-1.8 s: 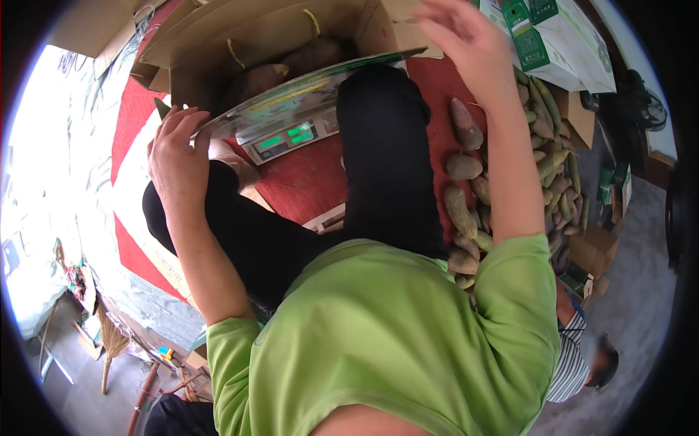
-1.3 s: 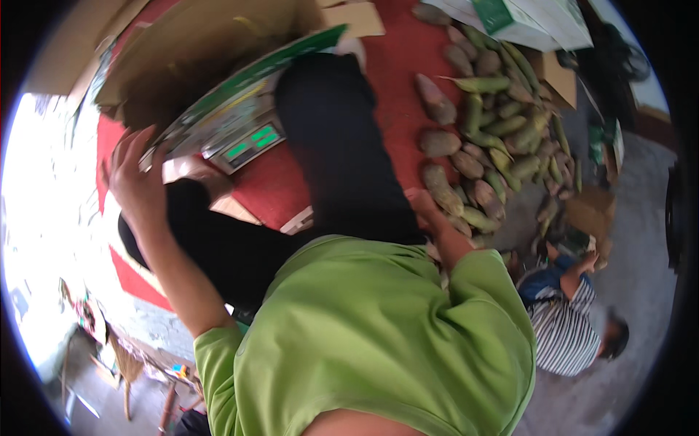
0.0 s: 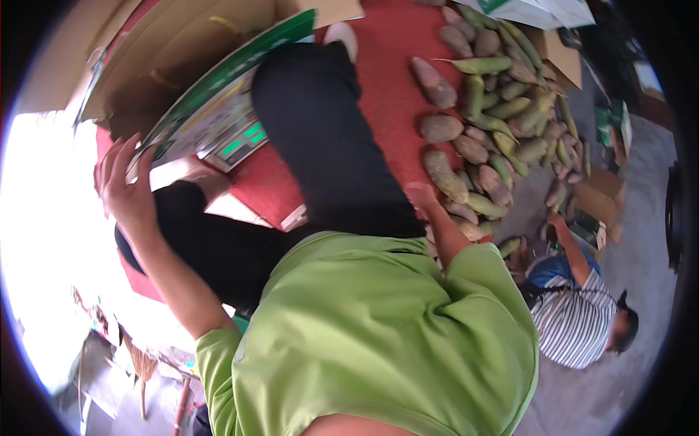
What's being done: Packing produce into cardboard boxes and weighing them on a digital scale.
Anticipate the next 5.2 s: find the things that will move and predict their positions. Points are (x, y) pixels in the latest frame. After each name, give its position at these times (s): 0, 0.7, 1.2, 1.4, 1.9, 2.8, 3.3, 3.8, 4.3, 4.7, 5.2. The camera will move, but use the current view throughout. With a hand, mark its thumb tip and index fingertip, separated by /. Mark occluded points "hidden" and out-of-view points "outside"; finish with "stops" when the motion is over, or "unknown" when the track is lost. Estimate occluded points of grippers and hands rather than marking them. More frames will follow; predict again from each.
green and white cardboard gift box with yellow handles: (202, 87) (196, 72) (193, 71) (198, 64) (200, 79) (201, 83) (203, 62) (188, 62) (171, 83) (169, 96) (171, 94)
long tan-green radish: (446, 177) (439, 171) (427, 182) (419, 190) (419, 190) (419, 190) (419, 190) (419, 190) hidden hidden hidden
plump oval brown radish: (440, 129) (440, 129) (440, 129) (440, 129) (440, 129) (440, 129) (433, 126) (417, 133) (411, 94) (402, 25) (401, 108)
left hand: (145, 149)/(136, 138) (132, 156)/(127, 144) (126, 152)/(121, 142) (129, 147)/(125, 137) (135, 143)/(134, 131) (131, 152)/(127, 141) (153, 136)/(138, 133) (188, 145)/(161, 138) (174, 134)/(158, 129) (165, 140)/(150, 140) (158, 140)/(143, 134)
right hand: (402, 201)/(403, 198) (451, 179)/(460, 173) (442, 207)/(443, 204) (437, 206)/(437, 204) (424, 176)/(425, 172) (429, 133)/(429, 140) (434, 116)/(435, 134) (409, 147)/(428, 147) (424, 110)/(432, 94) (428, 51)/(444, 24) (407, 125)/(420, 112)

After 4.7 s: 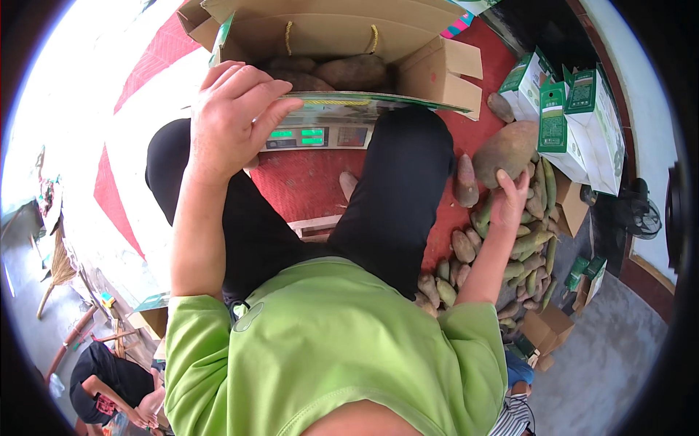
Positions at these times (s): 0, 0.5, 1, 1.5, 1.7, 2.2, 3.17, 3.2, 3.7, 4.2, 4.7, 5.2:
green and white cardboard gift box with yellow handles: (333, 71) (341, 74) (341, 61) (328, 46) (331, 40) (321, 55) (27, 229) (25, 244) (140, 265) (160, 272) (154, 273) (154, 273)
plump oval brown radish: (506, 153) (448, 197) (431, 207) hidden hidden hidden hidden hidden hidden hidden (426, 216) (426, 216)
left hand: (297, 102)/(282, 90) (290, 96)/(280, 77) (276, 92)/(265, 74) (236, 79)/(233, 68) (262, 86)/(253, 70) (296, 96)/(301, 97) (60, 209)/(58, 211) (57, 222)/(54, 226) (128, 305)/(129, 303) (125, 274)/(122, 267) (172, 163)/(174, 154) (339, 119)/(343, 116)
right hand: (500, 173)/(518, 157) (438, 209)/(450, 203) (413, 217)/(430, 214) (462, 165)/(465, 161) (507, 114)/(509, 107) (453, 21)/(451, 11) unknown

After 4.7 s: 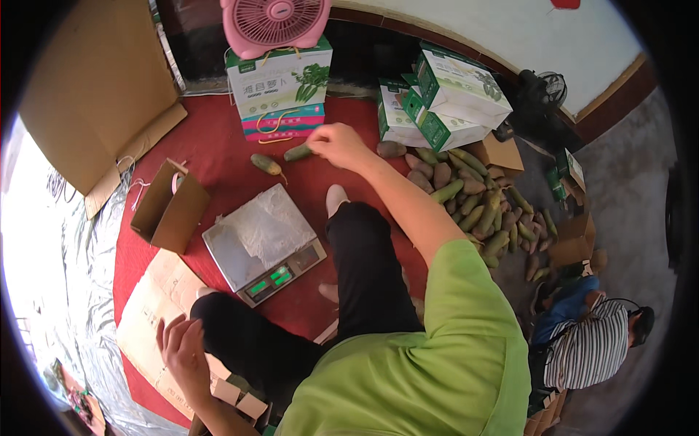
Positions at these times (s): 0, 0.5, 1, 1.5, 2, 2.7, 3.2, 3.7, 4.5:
green and white cardboard gift box with yellow handles: (462, 87) (462, 87) (463, 82) (462, 94) (456, 96) (467, 96) (429, 102) (244, 205) (240, 233)
left hand: (199, 332)/(197, 326) (281, 256)/(282, 252) (271, 265)/(272, 260) (274, 259)/(274, 254) (275, 258)/(275, 252) (274, 261)/(274, 254) (261, 248)/(259, 227) (206, 271)/(191, 245) (235, 280)/(237, 258)
right hand: (312, 145)/(313, 146) (426, 127)/(428, 121) (429, 104)/(434, 90) (466, 135)/(475, 121) (440, 117)/(448, 98) (458, 83)/(462, 78) (508, 65)/(500, 57) (295, 121)/(281, 120) (276, 229)/(271, 219)

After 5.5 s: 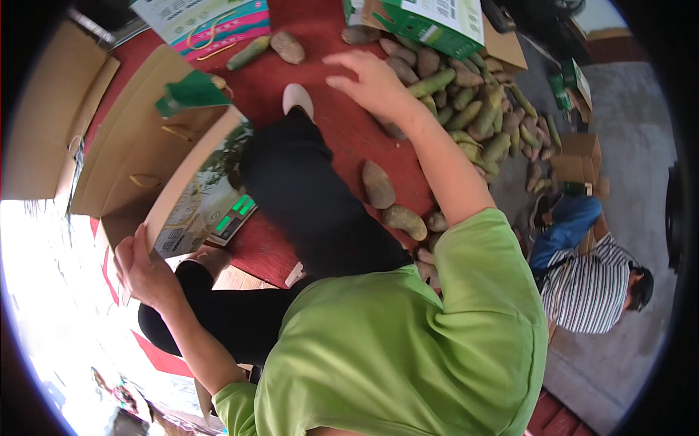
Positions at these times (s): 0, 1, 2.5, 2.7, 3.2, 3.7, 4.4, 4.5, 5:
long tan-green radish: (404, 221) (392, 218) (98, 152) (140, 201) (184, 208) (197, 181) stops
green and white cardboard gift box with yellow handles: (169, 169) (172, 154) (168, 194) (156, 189) (155, 201) (179, 187) (180, 171) (181, 174) (170, 185)
left hand: (146, 250)/(140, 227) (154, 238)/(150, 220) (169, 250)/(164, 230) (171, 251)/(166, 230) (172, 252)/(167, 233) (166, 258)/(162, 235) stops
right hand: (332, 82)/(327, 61) (399, 228)/(397, 205) (126, 178)/(82, 124) (162, 201)/(128, 183) (198, 206)/(176, 194) (126, 151)/(110, 127) (383, 191)/(390, 168) (380, 196)/(390, 170) (375, 195)/(389, 167)

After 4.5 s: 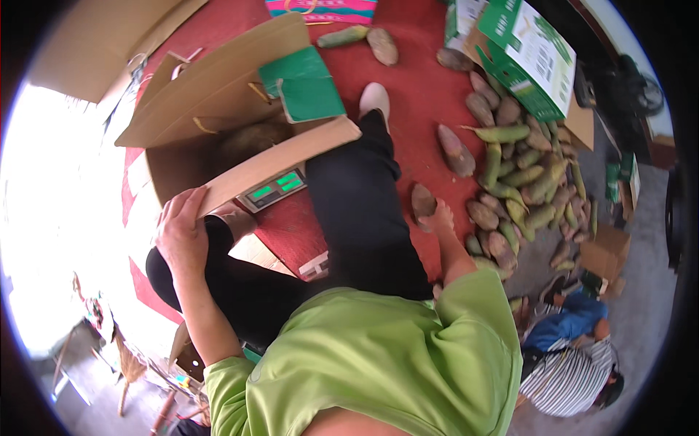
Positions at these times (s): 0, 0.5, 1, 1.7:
plump oval brown radish: (424, 206) (425, 198) (413, 104) (219, 139)
green and white cardboard gift box with yellow handles: (242, 131) (228, 138) (224, 139) (217, 132)
right hand: (419, 221)/(437, 200) (415, 219)/(437, 197) (418, 127)/(445, 81) (253, 153)/(237, 111)

